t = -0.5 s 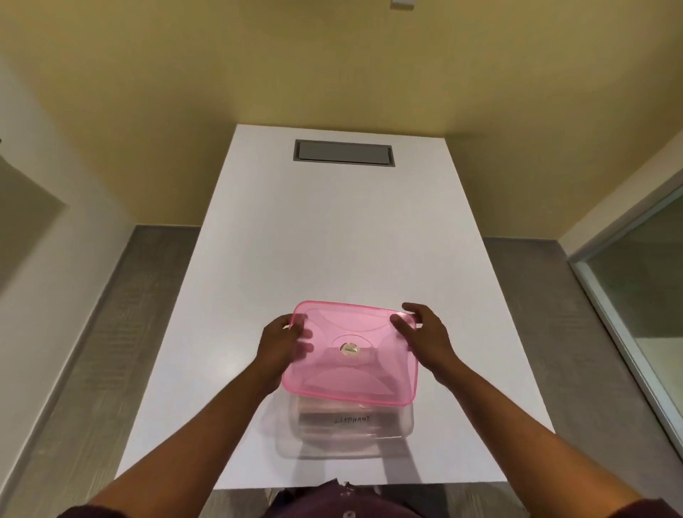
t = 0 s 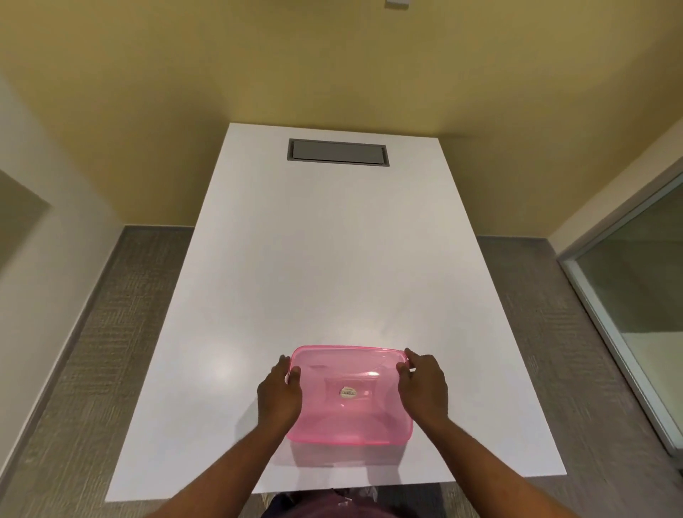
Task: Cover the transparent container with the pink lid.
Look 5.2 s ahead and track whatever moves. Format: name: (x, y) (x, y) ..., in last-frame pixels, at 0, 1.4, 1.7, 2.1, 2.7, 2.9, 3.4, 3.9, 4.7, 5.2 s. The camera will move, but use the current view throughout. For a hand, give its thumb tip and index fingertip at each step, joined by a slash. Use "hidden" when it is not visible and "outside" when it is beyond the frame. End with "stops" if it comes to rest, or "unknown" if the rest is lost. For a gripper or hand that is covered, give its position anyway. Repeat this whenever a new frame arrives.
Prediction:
pink plastic lid: (349, 394) (354, 398) (353, 397) (353, 397) (353, 395) (353, 382) (353, 372) (353, 372) (351, 366) (352, 366)
transparent plastic container: (349, 401) (357, 400) (356, 398) (356, 399) (353, 395) (354, 381) (354, 372) (353, 369) stops
left hand: (293, 368)/(285, 358) (295, 364)/(300, 366) (296, 362)/(300, 364) (296, 361)/(301, 362) (296, 360)/(301, 361) (300, 347)/(303, 347) (292, 358)/(294, 381) (291, 358)/(297, 370) (348, 410)/(344, 328) (351, 409)/(344, 325)
right hand: (404, 364)/(405, 350) (408, 367)/(408, 370) (405, 368)/(407, 370) (405, 372)/(406, 380) (392, 349)/(398, 364) (392, 342)/(397, 352) (416, 359)/(410, 384) (416, 358)/(410, 381) (359, 416)/(350, 329) (354, 411)/(347, 328)

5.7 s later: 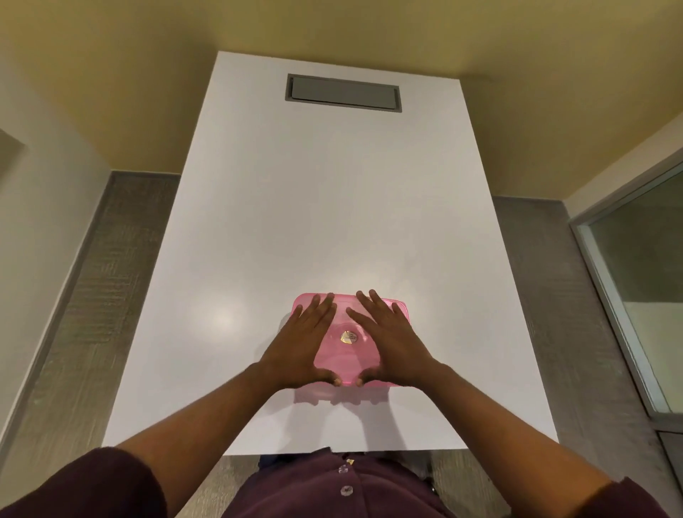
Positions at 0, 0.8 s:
pink plastic lid: (349, 339) (356, 295)
transparent plastic container: (349, 344) (356, 300)
left hand: (346, 377)/(331, 303) (305, 281)/(306, 282)
right hand: (350, 382)/(353, 306) (401, 290)/(401, 295)

